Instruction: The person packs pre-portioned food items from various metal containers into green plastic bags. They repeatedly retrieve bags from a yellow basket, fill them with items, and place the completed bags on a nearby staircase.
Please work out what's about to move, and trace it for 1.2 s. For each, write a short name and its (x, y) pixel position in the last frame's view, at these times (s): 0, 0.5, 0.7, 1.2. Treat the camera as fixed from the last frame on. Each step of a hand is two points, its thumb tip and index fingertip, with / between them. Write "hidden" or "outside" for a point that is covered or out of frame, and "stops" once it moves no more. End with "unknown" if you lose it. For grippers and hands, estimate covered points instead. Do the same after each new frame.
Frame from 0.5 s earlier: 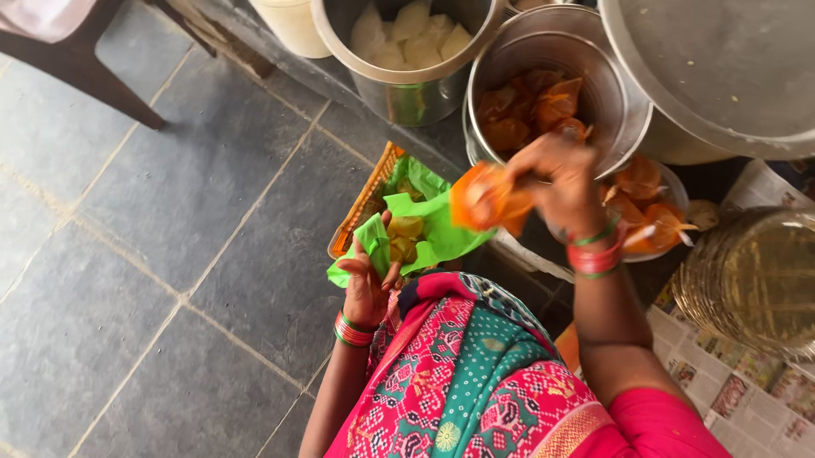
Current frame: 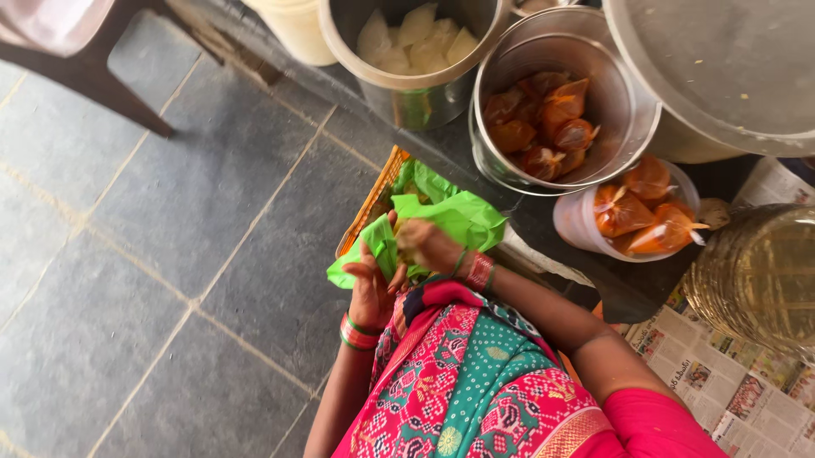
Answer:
left hand: (340, 262)/(386, 216) (340, 266)/(379, 230) stops
right hand: (402, 251)/(401, 247) (554, 101)/(559, 91) (560, 90)/(566, 86) (554, 79)/(554, 81)

